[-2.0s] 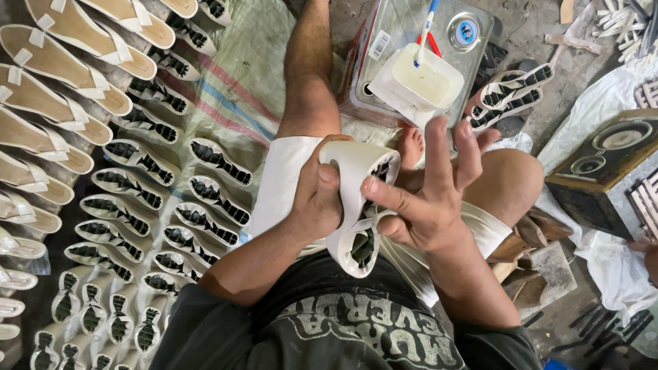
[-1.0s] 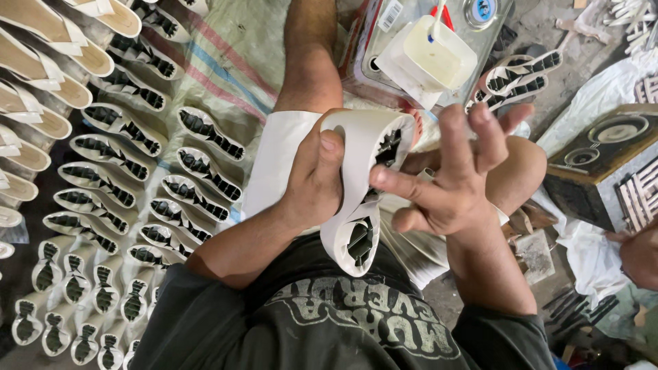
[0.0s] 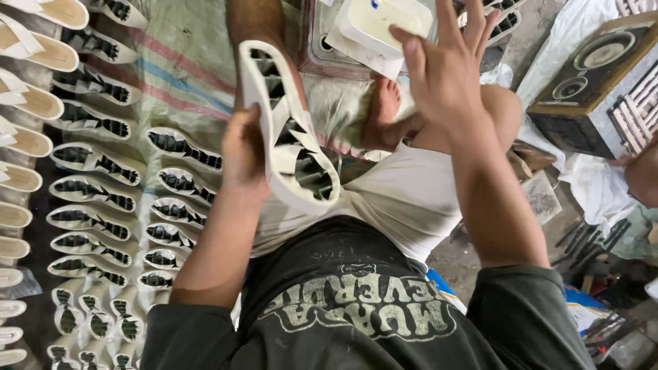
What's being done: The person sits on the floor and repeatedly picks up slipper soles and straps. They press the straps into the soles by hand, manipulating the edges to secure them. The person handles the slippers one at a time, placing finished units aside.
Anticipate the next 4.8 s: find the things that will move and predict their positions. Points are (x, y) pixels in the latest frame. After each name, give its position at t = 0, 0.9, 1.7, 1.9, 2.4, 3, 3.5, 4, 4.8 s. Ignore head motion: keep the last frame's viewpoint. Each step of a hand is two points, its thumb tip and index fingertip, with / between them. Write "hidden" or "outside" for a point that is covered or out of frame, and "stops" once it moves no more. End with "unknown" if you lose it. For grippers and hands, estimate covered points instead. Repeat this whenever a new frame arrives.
white wedge sandal: (286, 132) (333, 159) (319, 145) (322, 139) (311, 121) (331, 134) (328, 134) (326, 128) (325, 128)
left hand: (250, 101)/(287, 92) (301, 142)/(284, 94) (287, 146)/(257, 98) (289, 141)/(259, 93) (282, 119)/(323, 118) (302, 150)/(296, 96) (303, 156)/(289, 97) (306, 157)/(285, 99) (303, 156)/(279, 97)
right hand: (403, 52)/(391, 41) (386, 185)/(345, 142) (366, 212)/(344, 161) (372, 210)/(347, 162) (405, 28)/(409, 40) (381, 178)/(338, 141) (374, 187)/(346, 139) (367, 192)/(346, 145) (376, 239)/(334, 189)

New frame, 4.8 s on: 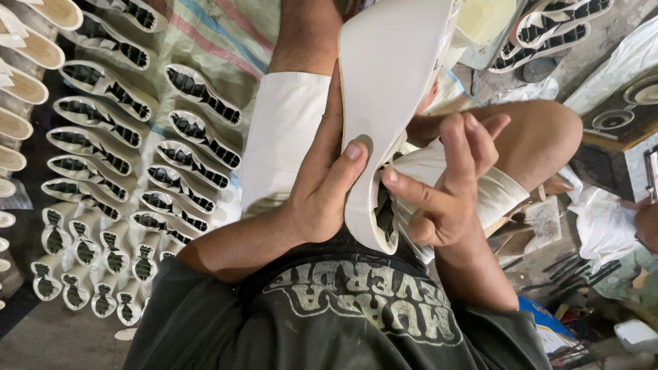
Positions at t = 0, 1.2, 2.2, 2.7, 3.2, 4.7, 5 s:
white wedge sandal: (387, 118) (391, 130) (371, 64) (392, 83) (414, 81) (390, 90) (414, 91)
left hand: (358, 146)/(339, 71) (356, 146)/(360, 81) (312, 77)/(371, 80) (328, 107)/(360, 58) (344, 111)/(371, 65) (327, 84)/(381, 69) (334, 89)/(397, 69)
right hand: (414, 248)/(374, 185) (411, 225)/(381, 154) (497, 62)/(472, 70) (404, 213)/(361, 147) (395, 227)/(358, 153) (473, 232)/(455, 185) (589, 247)/(552, 165)

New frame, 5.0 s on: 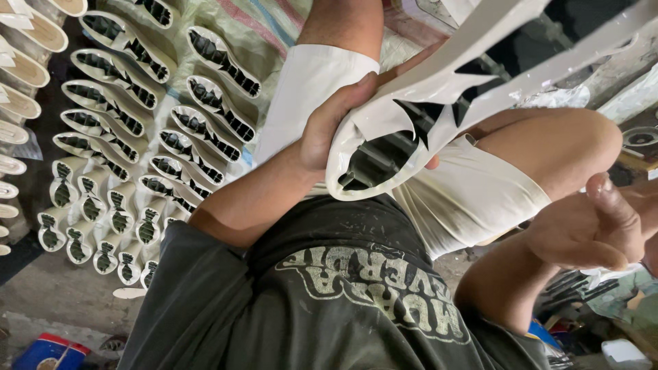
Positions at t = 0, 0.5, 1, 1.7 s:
white wedge sandal: (452, 87) (428, 63) (415, 64) (399, 141)
left hand: (370, 78)/(435, 62) (362, 92)/(389, 30) (354, 96)/(390, 39) (346, 102)/(407, 134)
right hand: (618, 265)/(587, 177) (395, 226)/(393, 137) (409, 199)/(417, 105) (496, 155)/(620, 11)

